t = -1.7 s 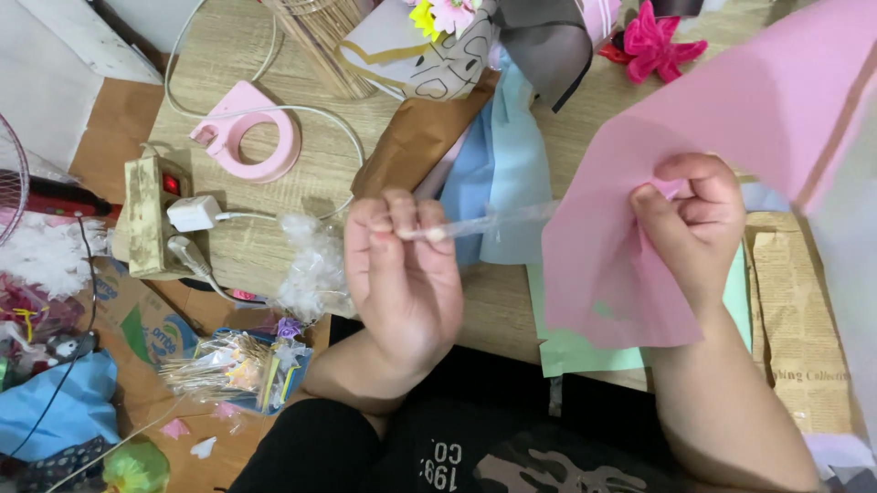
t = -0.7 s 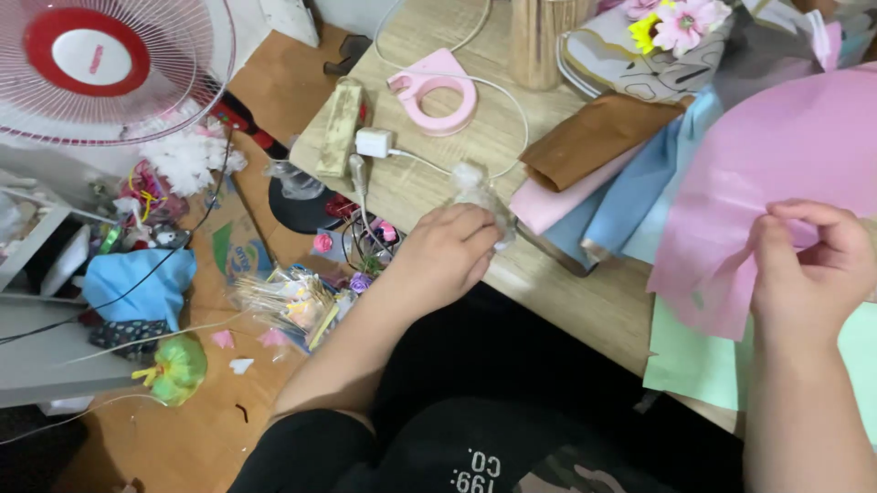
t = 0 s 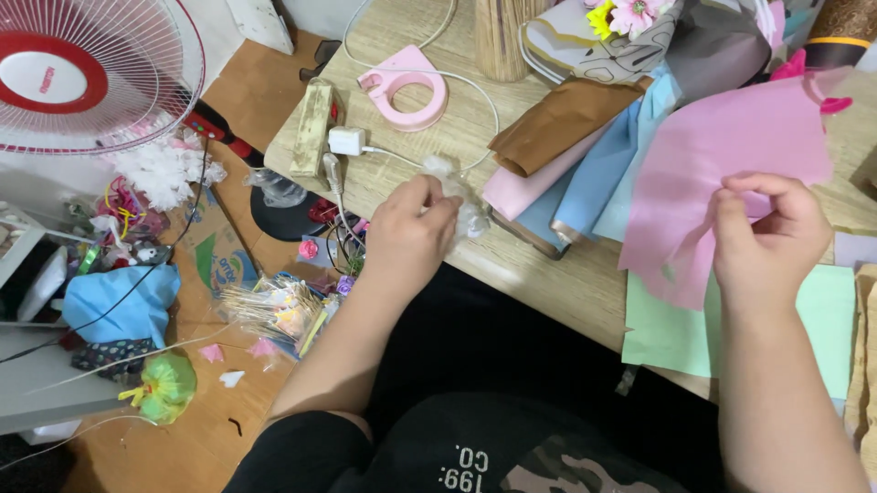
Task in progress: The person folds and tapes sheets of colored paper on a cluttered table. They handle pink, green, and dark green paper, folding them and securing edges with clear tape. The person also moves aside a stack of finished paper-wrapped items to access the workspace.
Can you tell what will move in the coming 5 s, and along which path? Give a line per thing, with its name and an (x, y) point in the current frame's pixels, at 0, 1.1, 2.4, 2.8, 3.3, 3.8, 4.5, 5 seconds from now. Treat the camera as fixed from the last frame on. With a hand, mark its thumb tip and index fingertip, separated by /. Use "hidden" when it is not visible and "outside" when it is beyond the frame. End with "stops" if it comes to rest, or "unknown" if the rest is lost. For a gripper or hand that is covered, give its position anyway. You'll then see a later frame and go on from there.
pink wrapping paper sheet: (713, 171) (715, 167) (753, 162) (755, 147) (682, 248) (760, 203) (785, 220) (793, 229)
left hand: (462, 207)/(452, 201) (474, 209)/(431, 162) (677, 174)/(675, 165) (692, 199)/(691, 193) (704, 218)/(704, 215) (690, 221)/(686, 218) (693, 226)/(688, 220) (697, 229)/(692, 223)
right hand: (731, 194)/(732, 184) (730, 192)/(732, 182) (806, 208)/(809, 195) (796, 186)/(831, 171) (710, 225)/(707, 218) (715, 233)/(710, 234) (717, 253)/(711, 250) (716, 264)/(710, 260)

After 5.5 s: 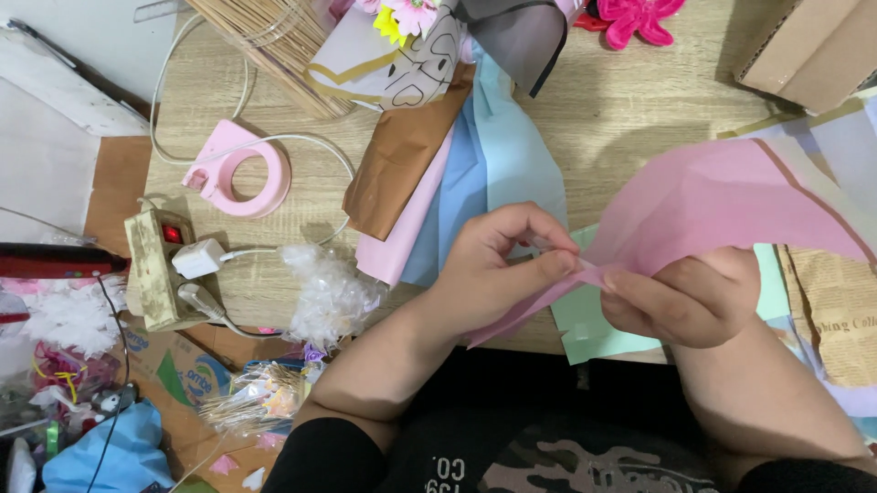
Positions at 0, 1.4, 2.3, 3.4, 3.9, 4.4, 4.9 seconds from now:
pink wrapping paper sheet: (671, 222) (681, 207) (678, 192) (663, 229) (672, 228) (763, 208) (660, 244)
strip of clear tape: (586, 267) (582, 256) (584, 245) (587, 229) (587, 225) (511, 211) (398, 324)
left hand: (576, 261)/(570, 251) (563, 247)/(557, 241) (549, 228)/(545, 224) (532, 224)/(526, 218) (523, 219)/(520, 214) (473, 210)/(473, 206) (412, 349)/(379, 330)
right hand: (626, 272)/(615, 276) (641, 279)/(630, 287) (690, 281)/(683, 286) (774, 241)/(765, 243) (704, 249)/(759, 243) (821, 180)/(805, 205) (711, 199)/(711, 206)

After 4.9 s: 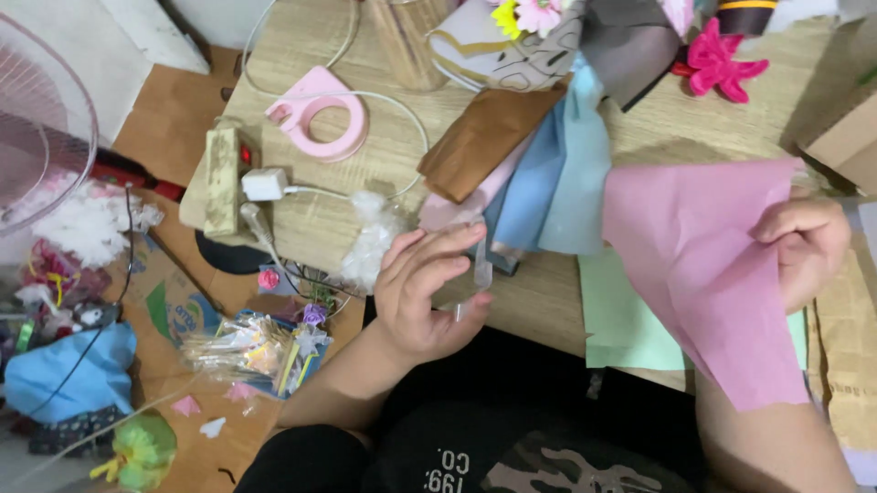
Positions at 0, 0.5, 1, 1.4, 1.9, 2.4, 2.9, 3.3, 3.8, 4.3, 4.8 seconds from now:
pink wrapping paper sheet: (706, 267) (663, 273) (617, 308) (634, 310) (752, 278) (724, 205) (735, 192) (715, 197) (737, 205) (717, 220) (735, 165)
left hand: (487, 288)/(466, 260) (401, 292)/(383, 236) (381, 271)/(377, 247) (392, 247)/(333, 197) (670, 258)/(665, 157) (647, 225)/(595, 126) (680, 234)/(661, 184) (663, 235)/(642, 148) (660, 273)/(712, 188) (686, 242)/(684, 152) (660, 235)/(661, 133)
right hand: (765, 236)/(765, 240) (703, 247)/(700, 240) (654, 271)/(645, 275) (680, 253)/(657, 253) (831, 201)/(790, 219) (742, 193)/(789, 184) (759, 177)/(835, 85) (761, 180)/(853, 75) (832, 136)/(848, 68) (744, 167)/(857, 47) (848, 128)/(849, 88)

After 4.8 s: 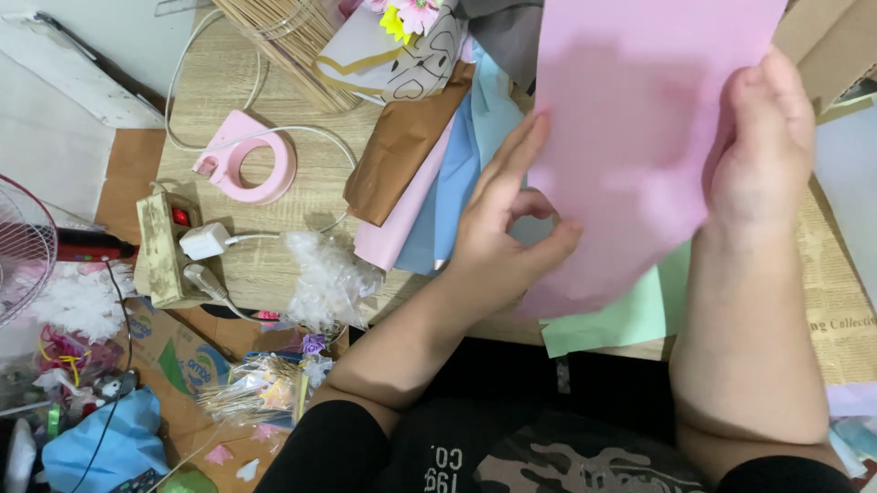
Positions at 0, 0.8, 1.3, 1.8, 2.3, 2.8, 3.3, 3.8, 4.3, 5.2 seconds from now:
pink wrapping paper sheet: (633, 137) (611, 117) (601, 120) (612, 110) (578, 138) (527, 167) (560, 231) (442, 216) (403, 217) (768, 200)
light and dark green paper sheet: (630, 315) (630, 315) (630, 315) (630, 315) (630, 315) (630, 315) (630, 315) (661, 320) (647, 307) (783, 299)
left hand: (571, 226)/(541, 125) (567, 221)/(525, 123) (563, 220)/(518, 129) (566, 225)/(524, 137) (549, 246)/(491, 174) (504, 273)/(444, 195) (522, 298)/(495, 225) (418, 279)/(376, 225) (375, 272)/(334, 224) (730, 277)/(739, 186)
right hand: (740, 73)/(737, 28) (697, 100)/(689, 94) (687, 121)/(701, 70) (698, 117)/(713, 81) (662, 140)/(674, 102) (595, 161)/(603, 125) (641, 311)/(667, 244) (658, 352)/(669, 321) (623, 345)/(624, 326) outside

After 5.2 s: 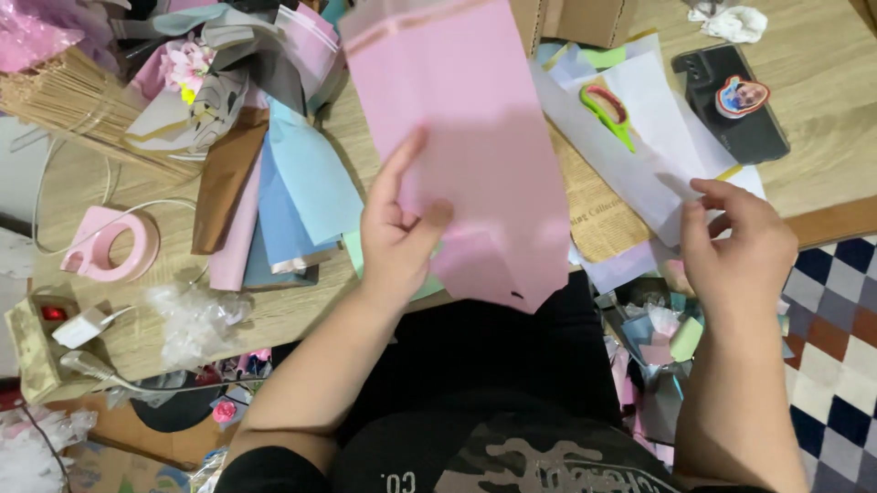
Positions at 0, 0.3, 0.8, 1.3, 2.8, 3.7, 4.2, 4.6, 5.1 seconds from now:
pink wrapping paper sheet: (473, 144) (612, 136) (570, 168) (599, 197) (572, 158) stops
light and dark green paper sheet: (359, 253) (359, 253) (359, 253) (359, 253) (448, 229) (328, 315) (271, 403) (274, 372) (285, 327)
strip of clear tape: (418, 338) (418, 338) (418, 338) (418, 338) (418, 338) (418, 338) (406, 291) (403, 286) (400, 308)
left hand: (445, 202)/(416, 138) (563, 142)/(543, 70) (561, 193)/(546, 130) (600, 238)/(602, 179) (472, 292)/(460, 237) (359, 365)/(349, 343) (361, 333)/(340, 289) (354, 299)/(356, 294) (346, 286)/(345, 288)
right hand: (700, 205)/(695, 186) (647, 249)/(651, 240) (649, 212)/(668, 198) (682, 201)/(687, 178) (649, 206)/(686, 159) (448, 299)/(442, 307) (407, 333)/(400, 314) (386, 302)/(391, 309) (394, 280)/(392, 291)

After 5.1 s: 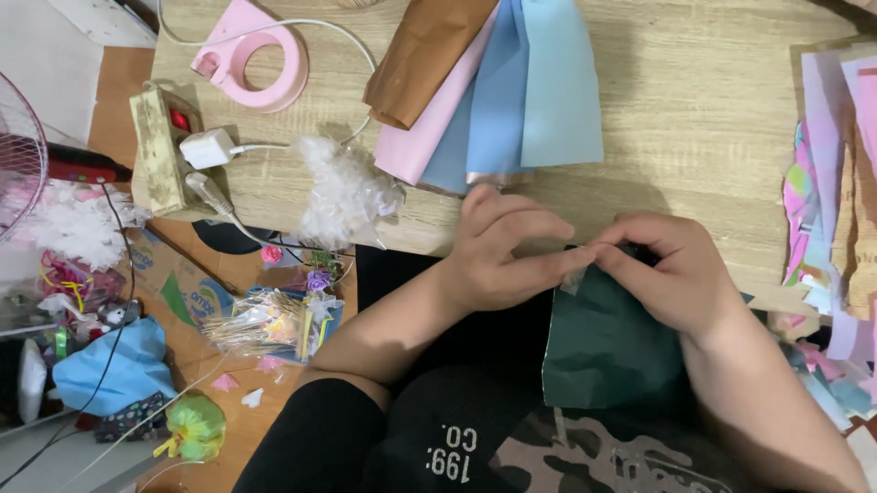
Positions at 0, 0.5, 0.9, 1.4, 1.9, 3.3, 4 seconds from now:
light and dark green paper sheet: (617, 336) (756, 251) (631, 254) (641, 265) (641, 287) (550, 287) (551, 288)
strip of clear tape: (575, 274) (580, 255) (584, 240) (587, 247) (574, 256) hidden hidden
left hand: (587, 251)/(588, 255) (571, 227)/(567, 233) (577, 239)/(574, 244) (580, 234)/(574, 235) (566, 231)/(560, 238) (313, 227)/(303, 220) (332, 226)/(310, 222)
right hand: (598, 247)/(587, 256) (594, 235)/(591, 235) (645, 259)/(608, 251) (650, 285)/(615, 266) (615, 307)/(594, 296) (579, 297)/(578, 299) (571, 295)/(572, 294)

